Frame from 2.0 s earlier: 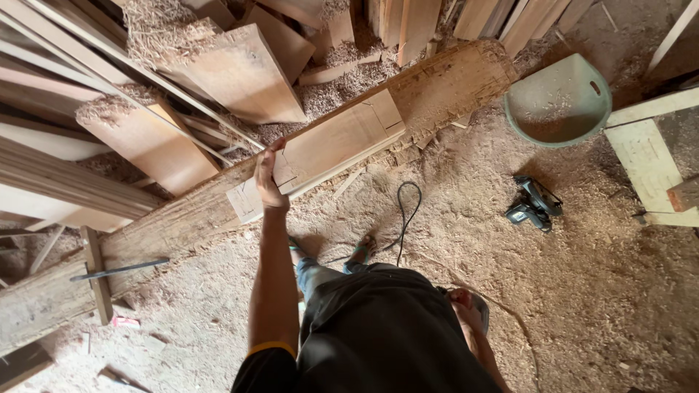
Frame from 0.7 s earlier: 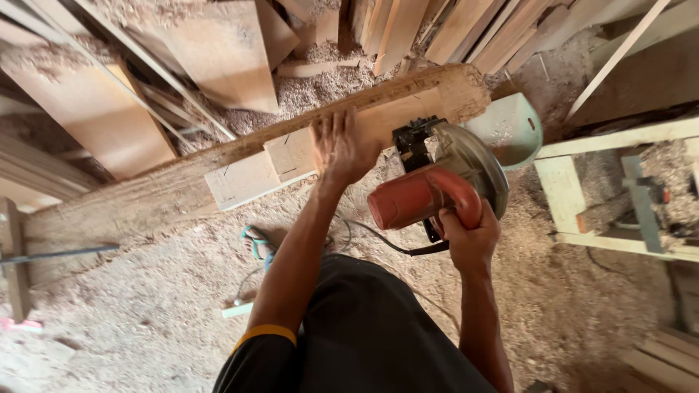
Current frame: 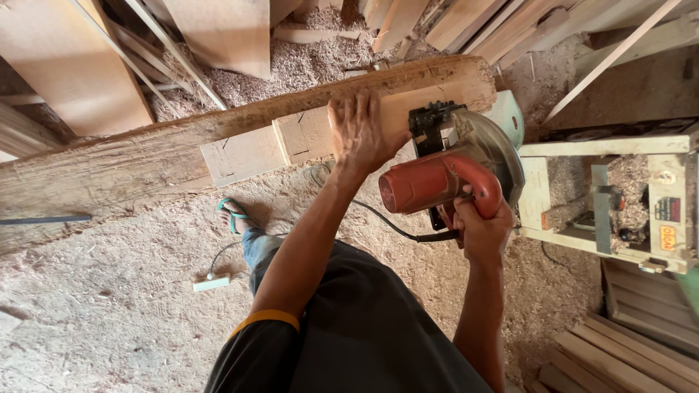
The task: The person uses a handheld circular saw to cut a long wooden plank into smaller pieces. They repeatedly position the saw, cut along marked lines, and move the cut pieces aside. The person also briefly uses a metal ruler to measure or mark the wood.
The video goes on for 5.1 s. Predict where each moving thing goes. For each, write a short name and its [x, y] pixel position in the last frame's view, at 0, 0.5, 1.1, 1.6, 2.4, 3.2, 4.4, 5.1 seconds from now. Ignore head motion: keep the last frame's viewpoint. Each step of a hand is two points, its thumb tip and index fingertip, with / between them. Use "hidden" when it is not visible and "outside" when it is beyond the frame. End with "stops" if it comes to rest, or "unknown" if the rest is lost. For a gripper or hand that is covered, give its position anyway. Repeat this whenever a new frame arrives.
red circular saw: [453, 169] [452, 166] [451, 163] [443, 166] [475, 237] [477, 232] [468, 231] [461, 173]
short pale board with marked ends: [393, 118] [390, 119] [391, 123] [400, 118] [417, 109] [377, 120] [397, 107] [392, 118]
left hand: [410, 137]/[373, 90] [409, 137]/[374, 90] [403, 133]/[376, 96] [398, 123]/[380, 98] [406, 130]/[421, 87] [381, 155]/[378, 123] [377, 150]/[362, 91] [401, 129]/[362, 91]
right hand: [460, 199]/[465, 188] [458, 197]/[464, 181] [458, 197]/[463, 177] [439, 209]/[445, 196] [456, 262]/[462, 245] [453, 262]/[460, 243] [448, 257]/[459, 237] [465, 205]/[472, 184]

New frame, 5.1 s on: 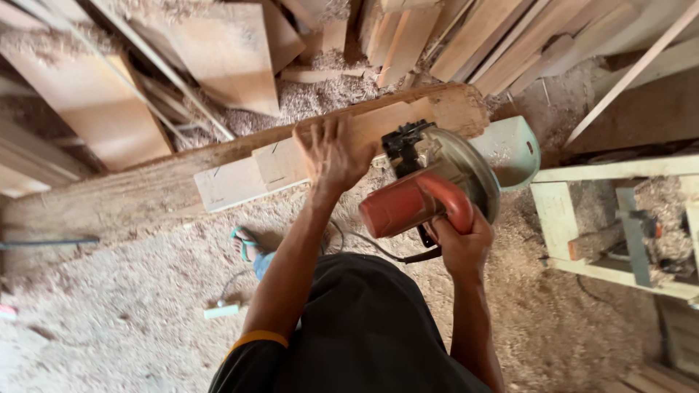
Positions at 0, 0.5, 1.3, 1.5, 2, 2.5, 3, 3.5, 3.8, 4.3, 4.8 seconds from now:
red circular saw: [434, 186] [425, 180] [418, 175] [417, 174] [417, 172] [439, 202] [450, 230] [448, 229] [445, 225] [458, 228] [426, 190]
short pale board with marked ends: [366, 135] [368, 138] [366, 140] [365, 141] [366, 141] [369, 138] [375, 130] [163, 207] [144, 206] stops
short pale board with marked ends: [281, 164] [281, 164] [281, 164] [281, 164] [281, 164] [281, 164] [281, 164] [281, 164] [281, 164] [356, 129] [356, 134]
left hand: [378, 146]/[343, 114] [381, 153]/[343, 113] [376, 153]/[342, 115] [376, 153]/[343, 115] [376, 156]/[345, 117] [361, 142]/[342, 114] [391, 148]/[394, 110] [179, 194]/[146, 182] [219, 171]/[199, 157] [359, 145]/[339, 114] [365, 145]/[339, 110]
right hand: [439, 216]/[445, 195] [433, 210]/[438, 198] [429, 206]/[431, 193] [427, 206]/[431, 196] [428, 210]/[430, 185] [446, 244]/[454, 224] [441, 258]/[450, 234] [440, 253]/[448, 229] [435, 252]/[443, 228] [450, 253]/[462, 235] [433, 221]/[438, 205]

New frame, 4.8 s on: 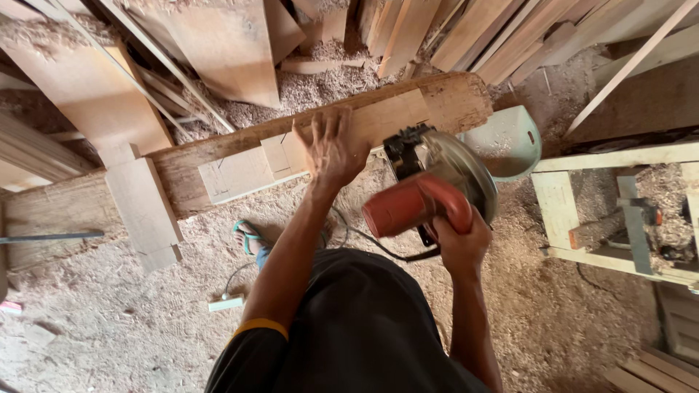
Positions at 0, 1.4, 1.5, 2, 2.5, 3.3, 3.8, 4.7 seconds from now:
red circular saw: [434, 188] [416, 163] [417, 161] [414, 168] [452, 209] [467, 218] [464, 208] [425, 166]
short pale board with marked ends: [363, 131] [364, 131] [364, 130] [364, 131] [370, 130] [357, 124] [348, 134] [363, 127]
left hand: [372, 142]/[345, 106] [375, 144]/[349, 107] [376, 145]/[349, 108] [371, 139]/[350, 112] [369, 135]/[353, 108] [347, 128]/[356, 132] [343, 170]/[325, 119] [376, 141]/[345, 107]
right hand: [441, 218]/[445, 203] [428, 194]/[430, 183] [427, 193]/[430, 182] [420, 212]/[419, 189] [456, 238]/[461, 222] [453, 246]/[460, 227] [455, 237]/[464, 219] [434, 199]/[437, 183]

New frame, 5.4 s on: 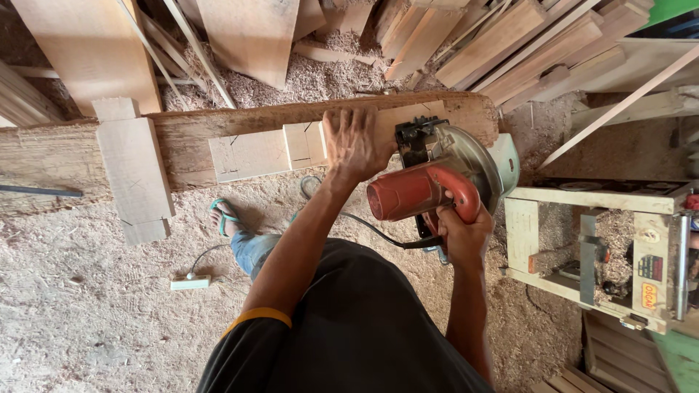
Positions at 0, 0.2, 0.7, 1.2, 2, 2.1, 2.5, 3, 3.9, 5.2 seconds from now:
red circular saw: [437, 175] [436, 173] [434, 170] [450, 207] [449, 236] [447, 232] [453, 224] [457, 230] [435, 184] [424, 170]
short pale board with marked ends: [384, 131] [384, 131] [385, 131] [383, 135] [168, 158] [139, 171] [127, 159] stops
short pale board with marked ends: [304, 145] [304, 145] [304, 145] [304, 145] [304, 145] [304, 145] [359, 135] [366, 128] [382, 129] [378, 131]
left hand: [394, 148]/[370, 107] [395, 147]/[371, 106] [395, 150]/[372, 108] [391, 145]/[364, 106] [205, 174]/[160, 160] [175, 179]/[126, 165] [330, 165]/[309, 110] [360, 163]/[354, 109] [395, 146]/[371, 103] [389, 147]/[368, 105]
right hand: [442, 208]/[447, 192] [440, 207]/[447, 195] [439, 208]/[445, 183] [456, 242]/[462, 221] [444, 255]/[452, 237] [442, 254]/[449, 236] [444, 249]/[451, 229] [447, 253]/[457, 234] [437, 210]/[442, 197] [425, 202]/[433, 189]

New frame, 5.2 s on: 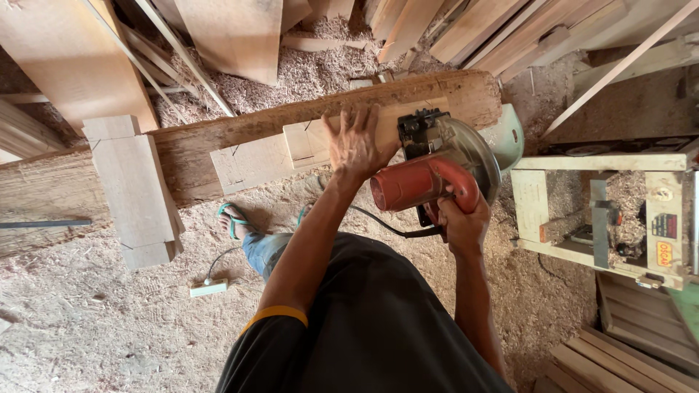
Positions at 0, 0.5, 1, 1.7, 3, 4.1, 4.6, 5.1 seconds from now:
red circular saw: [437, 167] [433, 168] [462, 211] [488, 229] [487, 205] [444, 169] stops
short pale board with marked ends: [386, 129] [387, 129] [388, 125] [374, 110] [366, 122] [389, 122] stops
left hand: [399, 146]/[373, 105] [394, 138]/[376, 106] [388, 129]/[370, 101] [438, 116]/[412, 71] [365, 153]/[350, 106] [400, 136]/[372, 99] stops
right hand: [441, 199]/[448, 185] [431, 211]/[433, 192] [462, 237]/[470, 222] [458, 258]/[469, 236] [471, 229]/[482, 212] [449, 198]/[455, 186] stops

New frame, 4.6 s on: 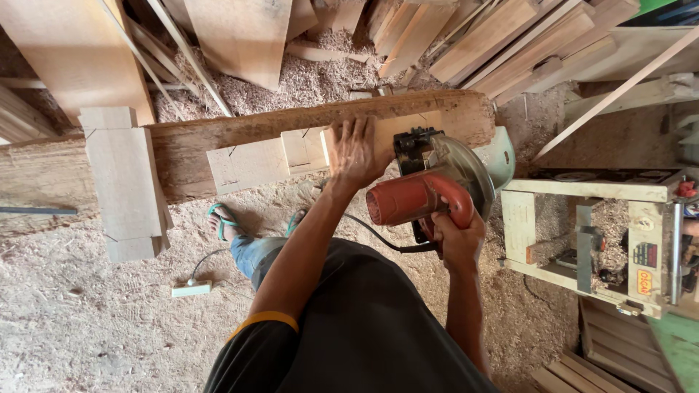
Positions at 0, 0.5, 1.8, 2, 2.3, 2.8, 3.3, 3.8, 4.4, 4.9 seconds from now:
red circular saw: [433, 183] [433, 182] [428, 190] [452, 214] [470, 230] [481, 237] [484, 231] [473, 224] [476, 223] [483, 234]
short pale board with marked ends: [383, 139] [384, 141] [388, 142] [394, 138] [406, 124] [399, 122] [374, 147] [288, 172] [174, 182] [174, 182]
left hand: [393, 152]/[369, 116] [394, 153]/[371, 117] [387, 147]/[371, 120] [389, 146]/[373, 118] [403, 132]/[391, 97] [435, 132]/[419, 84] [349, 168]/[351, 128] [287, 192]/[264, 168] [303, 160]/[271, 121] [415, 158]/[424, 132]
right hand: [436, 215]/[442, 198] [437, 213]/[444, 199] [428, 229]/[433, 218] [454, 241]/[459, 229] [459, 250]/[469, 233] [458, 259]/[465, 238] [458, 252]/[466, 230] [458, 240]/[462, 217] [460, 242]/[465, 220] [463, 251]/[467, 229]

